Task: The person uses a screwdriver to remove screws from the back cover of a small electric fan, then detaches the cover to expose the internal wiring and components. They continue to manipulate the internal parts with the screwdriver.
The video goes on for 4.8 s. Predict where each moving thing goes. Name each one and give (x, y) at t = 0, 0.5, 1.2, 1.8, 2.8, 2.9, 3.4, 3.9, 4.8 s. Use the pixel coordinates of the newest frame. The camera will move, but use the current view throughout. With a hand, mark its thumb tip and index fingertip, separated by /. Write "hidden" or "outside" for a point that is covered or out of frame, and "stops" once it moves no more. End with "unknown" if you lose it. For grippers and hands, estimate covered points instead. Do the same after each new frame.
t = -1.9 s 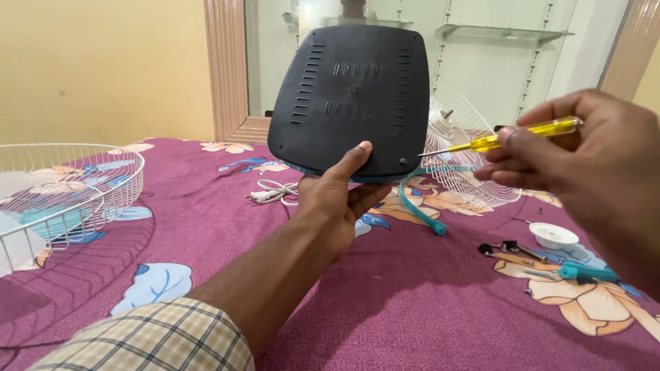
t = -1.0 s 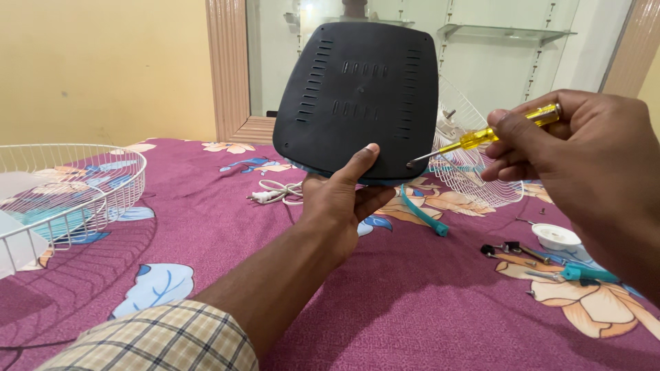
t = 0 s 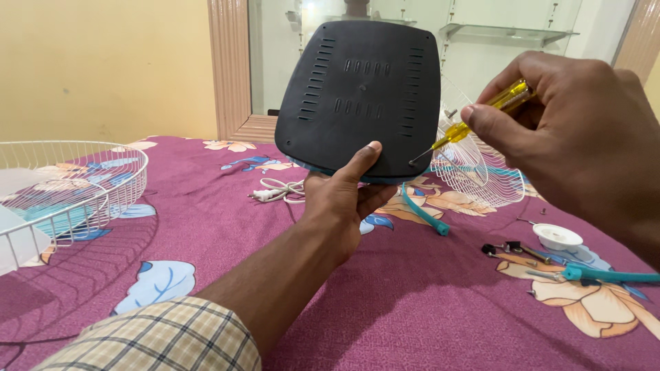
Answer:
yellow-handled screwdriver: (468, 125) (447, 127) (448, 132) (468, 134) (493, 166) (492, 166) (482, 157) stops
right hand: (472, 112)/(491, 111) (435, 119)/(463, 111) (452, 127)/(458, 118) (479, 135)/(480, 127) (515, 151)/(507, 166) (515, 151)/(505, 164) (496, 145)/(503, 154) (498, 138)/(516, 143) (495, 140)/(505, 150)

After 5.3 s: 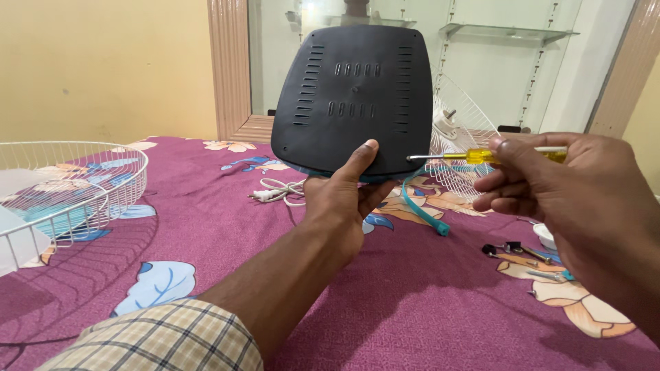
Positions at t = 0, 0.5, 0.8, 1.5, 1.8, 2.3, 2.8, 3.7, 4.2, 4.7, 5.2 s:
small electric fan with black vented base: (355, 100) (353, 100) (353, 99) (356, 100) (371, 99) (378, 101) (378, 101) (374, 105) (364, 102) stops
yellow-handled screwdriver: (486, 157) (483, 156) (483, 155) (478, 144) (482, 146) (489, 154) (479, 148) (500, 123) (503, 158) (491, 155) (476, 137)
left hand: (374, 146)/(370, 157) (373, 146)/(369, 158) (373, 146)/(368, 160) (377, 144)/(372, 158) (391, 152)/(383, 162) (395, 158)/(380, 157) (395, 156)/(380, 155) (390, 157)/(372, 160) (383, 151)/(369, 157) (383, 153)/(370, 163) (382, 151)/(372, 156)
right hand: (505, 143)/(497, 158) (504, 142)/(490, 161) (505, 140)/(490, 159) (488, 129)/(498, 141) (490, 130)/(510, 141) (501, 138)/(521, 146) (479, 130)/(495, 146) (518, 115)/(514, 120) (519, 139)/(514, 157) (503, 138)/(503, 157) (484, 123)/(501, 134)

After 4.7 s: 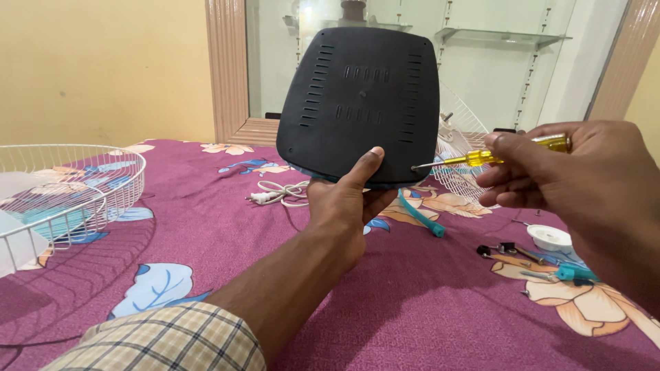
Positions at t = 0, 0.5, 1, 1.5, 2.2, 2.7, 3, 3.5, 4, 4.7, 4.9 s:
yellow-handled screwdriver: (488, 156) (473, 138) (457, 131) (462, 146) (492, 158) (482, 151) (476, 148) (479, 152) (494, 152) (483, 151) (476, 141)
right hand: (499, 139)/(499, 157) (480, 124)/(497, 135) (458, 130)/(468, 132) (464, 156)/(456, 136) (510, 139)/(501, 151) (489, 133)/(492, 149) (482, 134)/(494, 154) (485, 140)/(497, 160) (505, 134)/(504, 146) (489, 135)/(499, 144) (484, 126)/(495, 138)

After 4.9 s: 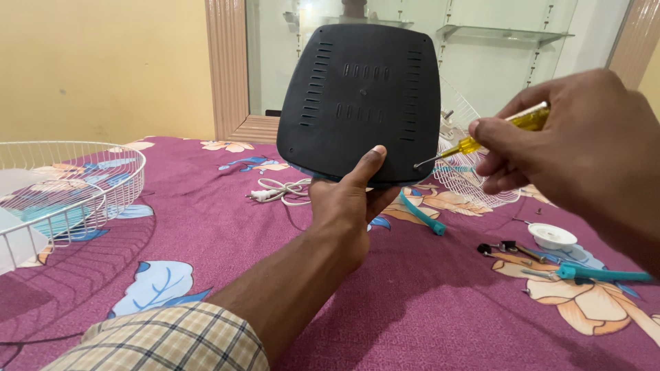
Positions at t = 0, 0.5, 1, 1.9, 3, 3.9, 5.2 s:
yellow-handled screwdriver: (475, 141) (449, 137) (462, 151) (493, 158) (456, 132) (504, 148) (476, 141)
right hand: (484, 126)/(495, 138) (454, 138)/(460, 139) (465, 161)/(454, 147) (507, 141)/(501, 157) (467, 132)/(465, 129) (524, 141)/(515, 158) (486, 137)/(494, 150)

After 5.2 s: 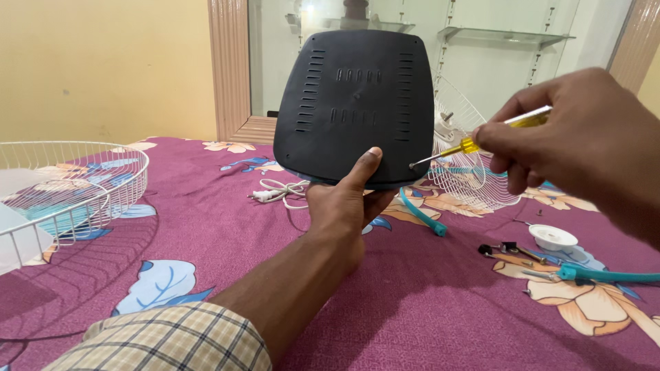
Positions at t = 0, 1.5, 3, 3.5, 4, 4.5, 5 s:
yellow-handled screwdriver: (476, 141) (496, 144) (483, 143) (468, 134) (457, 154) (508, 156) (492, 163)
left hand: (379, 155)/(371, 168) (385, 153)/(375, 162) (388, 155)/(378, 166) stops
right hand: (486, 137)/(494, 150) (504, 133)/(508, 145) (485, 133)/(497, 143) (469, 127)/(481, 135) (473, 157)/(440, 155) (523, 148)/(522, 159) (505, 152)/(507, 162)

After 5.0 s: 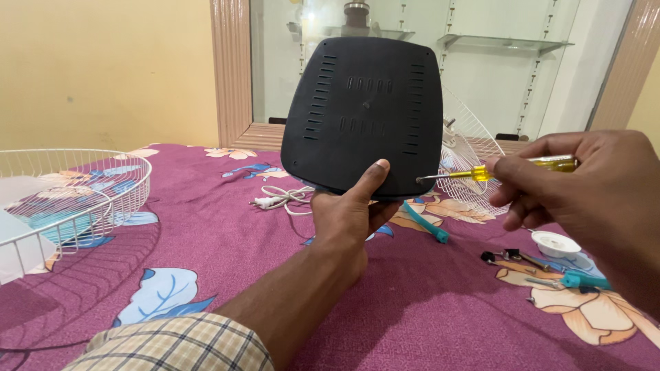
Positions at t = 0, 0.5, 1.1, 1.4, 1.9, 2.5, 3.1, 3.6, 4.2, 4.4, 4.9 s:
yellow-handled screwdriver: (489, 172) (484, 169) (454, 155) (471, 159) (486, 175) (484, 178) (479, 178) (467, 164) (473, 161) (487, 161) (480, 183)
left hand: (387, 166)/(381, 176) (386, 168)/(381, 174) (388, 169)/(382, 178) (384, 167)/(377, 173) (380, 169)/(369, 173) (381, 167)/(372, 176) (382, 168)/(367, 176) stops
right hand: (501, 162)/(503, 171) (489, 160)/(498, 167) (452, 163)/(452, 151) (466, 171)/(466, 153) (495, 162)/(498, 172) (493, 171)/(498, 180) (487, 172)/(495, 182) (472, 160)/(480, 166) (468, 168)/(468, 161) (502, 157)/(501, 169) (490, 175)/(493, 192)

